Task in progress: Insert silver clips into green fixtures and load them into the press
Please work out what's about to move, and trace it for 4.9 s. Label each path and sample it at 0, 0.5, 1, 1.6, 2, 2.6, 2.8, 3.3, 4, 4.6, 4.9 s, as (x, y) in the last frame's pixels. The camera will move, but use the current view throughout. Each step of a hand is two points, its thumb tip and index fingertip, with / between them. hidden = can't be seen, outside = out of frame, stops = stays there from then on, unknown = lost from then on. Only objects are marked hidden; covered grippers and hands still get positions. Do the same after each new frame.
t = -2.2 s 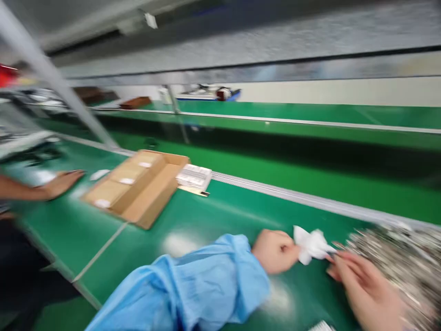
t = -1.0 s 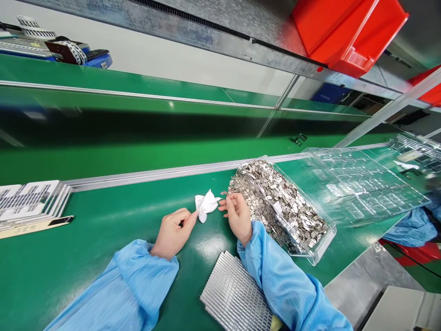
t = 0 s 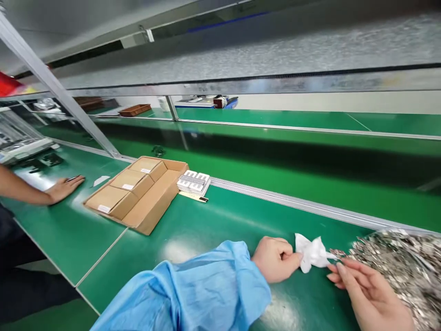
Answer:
small silver clip: (334, 261) (331, 262) (332, 262) (329, 263) (330, 262) (329, 263) stops
left hand: (302, 260)/(283, 264) (302, 260)/(282, 264) (303, 260)/(283, 264) (303, 262)/(283, 265) (303, 262)/(283, 265) (303, 262)/(284, 265) (303, 262)/(283, 265) (304, 262)/(283, 265) (303, 261)/(283, 265) (212, 142)/(210, 144) (189, 147)/(185, 145)
right hand: (340, 270)/(342, 263) (336, 271)/(334, 265) (336, 272)/(335, 266) (334, 272)/(332, 268) (333, 271)/(332, 267) (333, 271)/(330, 268) (334, 272)/(331, 269) (333, 272)/(332, 270) stops

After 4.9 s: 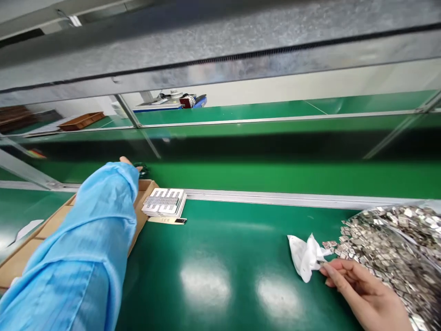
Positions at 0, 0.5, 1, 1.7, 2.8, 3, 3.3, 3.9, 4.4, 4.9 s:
green plastic fixture: (141, 171) (176, 161) (244, 282) outside outside outside outside outside outside outside
small silver clip: (320, 263) (326, 266) hidden outside hidden hidden hidden hidden hidden hidden
left hand: (147, 161)/(142, 157) (178, 161)/(168, 153) outside/(239, 266) outside outside outside outside outside unknown

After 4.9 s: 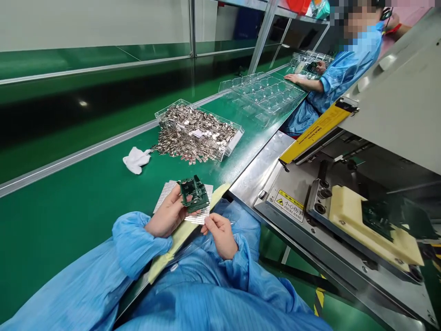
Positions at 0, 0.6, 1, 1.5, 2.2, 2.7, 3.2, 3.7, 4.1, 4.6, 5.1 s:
green plastic fixture: (194, 194) (192, 193) (193, 199) (194, 200) (196, 202) (268, 248) outside (402, 224) (399, 218) stops
green plastic fixture: (378, 219) (378, 219) (378, 219) (378, 219) (378, 219) (378, 219) (393, 211) (277, 214) (279, 223) (280, 222) (253, 208)
left hand: (197, 197)/(194, 188) (193, 193)/(192, 185) (191, 199)/(192, 191) (190, 202)/(191, 192) (193, 204)/(193, 194) (254, 240)/(258, 216) outside/(409, 196) (281, 223)/(278, 195) (277, 236)/(277, 209) (274, 230)/(276, 208) (245, 221)/(249, 187)
right hand: (205, 216)/(202, 227) (208, 217)/(206, 228) (214, 212)/(211, 213) (196, 200)/(197, 204) (196, 198)/(205, 189) (299, 316)/(287, 223) outside (420, 235)/(413, 203) outside/(438, 306) outside/(428, 320) (407, 308)/(428, 298)

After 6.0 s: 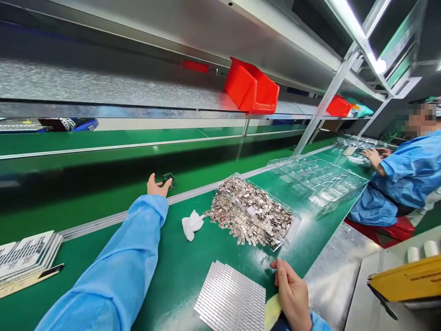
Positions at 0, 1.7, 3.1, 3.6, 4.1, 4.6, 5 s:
green plastic fixture: (167, 181) (191, 174) stops
left hand: (170, 181)/(156, 176) (175, 231)/(176, 243) (176, 232)/(176, 245) (178, 238)/(174, 248) stops

